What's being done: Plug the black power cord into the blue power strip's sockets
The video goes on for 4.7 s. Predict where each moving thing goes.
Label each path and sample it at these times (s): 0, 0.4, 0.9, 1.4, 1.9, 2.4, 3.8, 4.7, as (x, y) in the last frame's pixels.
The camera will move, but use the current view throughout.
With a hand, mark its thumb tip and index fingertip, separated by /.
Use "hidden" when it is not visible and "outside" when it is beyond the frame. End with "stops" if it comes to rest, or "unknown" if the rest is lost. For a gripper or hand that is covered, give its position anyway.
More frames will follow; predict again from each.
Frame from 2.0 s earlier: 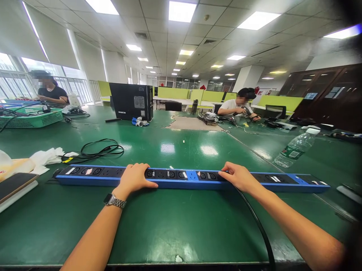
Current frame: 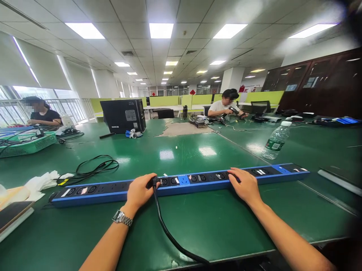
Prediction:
black power cord: (165, 230) (164, 227) (163, 225) (160, 220) (160, 218) (153, 220) (155, 217) (155, 216)
left hand: (158, 182)/(156, 176) (157, 182)/(156, 176) (157, 183)/(156, 176) (156, 183)/(156, 176) (156, 183)/(156, 176) (153, 176)/(151, 171) (157, 184)/(156, 178) (156, 181)/(154, 175)

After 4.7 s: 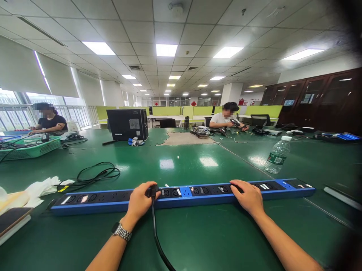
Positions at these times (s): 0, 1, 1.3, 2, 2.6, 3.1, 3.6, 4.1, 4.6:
black power cord: (155, 230) (155, 232) (155, 231) (167, 230) (195, 228) (201, 228) (196, 230) (199, 228) (203, 229)
left hand: (158, 192)/(156, 185) (158, 195)/(158, 188) (157, 193)/(156, 186) (169, 191)/(168, 185) (188, 190)/(186, 184) (185, 193)/(186, 183) (184, 189)/(183, 182) (184, 189)/(184, 181) (185, 193)/(188, 184)

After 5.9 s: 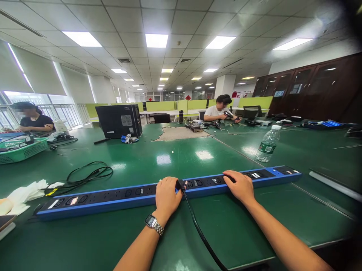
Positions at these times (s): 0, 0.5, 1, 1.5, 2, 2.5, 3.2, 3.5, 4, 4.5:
black power cord: (196, 224) (196, 224) (196, 221) (195, 221) (215, 210) (237, 210) stops
left hand: (181, 187)/(180, 183) (181, 187)/(180, 182) (181, 188)/(180, 182) (177, 189)/(177, 183) (183, 189)/(178, 185) (183, 188)/(178, 185) (183, 189)/(179, 184) (183, 189)/(179, 184) (182, 191)/(182, 186) (181, 199)/(183, 187)
right hand: (225, 176)/(222, 174) (226, 176)/(222, 174) (194, 182)/(193, 181) (179, 185)/(184, 186) (192, 171)/(193, 173) (207, 176)/(206, 177) (208, 178)/(208, 178) (207, 179)/(207, 177) (205, 179)/(208, 178) (206, 179)/(209, 182)

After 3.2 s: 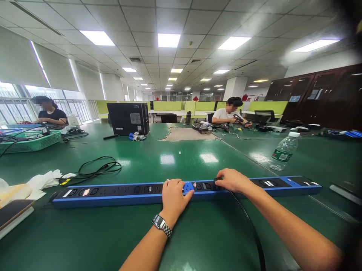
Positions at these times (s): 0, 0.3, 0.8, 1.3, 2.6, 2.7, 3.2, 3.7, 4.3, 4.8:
black power cord: (248, 218) (250, 218) (248, 217) (249, 216) (216, 218) (216, 219) (213, 218) (211, 219) (212, 228) (214, 233)
left hand: (192, 190)/(187, 185) (191, 190)/(187, 185) (191, 192)/(190, 188) (189, 200)/(191, 188) (189, 200)/(190, 188) (189, 199)/(190, 188) (188, 199)/(189, 189) (188, 199)/(189, 189) (187, 197)/(189, 190) (189, 194)/(186, 183)
right hand: (218, 182)/(217, 182) (217, 182)/(217, 180) (215, 183)/(217, 181) (216, 182)/(219, 186) (190, 179)/(193, 187) (190, 178)/(193, 186) (191, 180)/(194, 186) (189, 181)/(194, 189) (188, 181)/(191, 183) (187, 183)/(189, 181)

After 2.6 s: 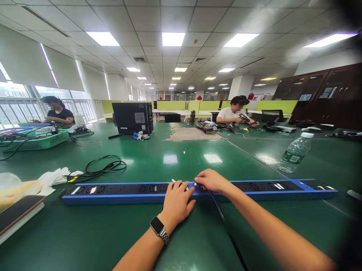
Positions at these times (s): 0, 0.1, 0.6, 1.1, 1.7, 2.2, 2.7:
black power cord: (223, 221) (223, 222) (220, 220) (218, 221) (218, 231) (222, 236) (210, 238)
left hand: (195, 201)/(195, 188) (195, 200)/(195, 189) (194, 200)/(195, 190) (194, 199)/(195, 189) (193, 198)/(194, 191) (194, 194)/(191, 184) (195, 183)/(193, 177)
right hand: (196, 179)/(198, 187) (196, 179)/(199, 187) (197, 180)/(200, 187) (195, 182)/(200, 190) (194, 182)/(196, 183) (193, 183)/(195, 182) (210, 182)/(207, 187)

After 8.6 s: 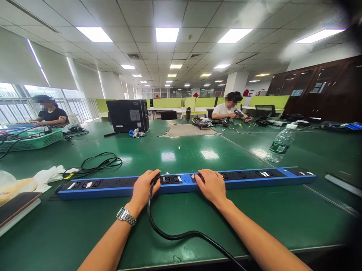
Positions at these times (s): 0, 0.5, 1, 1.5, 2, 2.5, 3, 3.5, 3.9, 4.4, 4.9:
black power cord: (169, 237) (170, 242) (171, 243) (174, 241) (191, 225) (191, 223) (188, 221) (190, 222) (194, 220) stops
left hand: (158, 180)/(162, 173) (160, 181)/(163, 174) (160, 180)/(162, 174) (169, 173)/(166, 166) (191, 173)/(188, 169) (194, 177)/(193, 172) stops

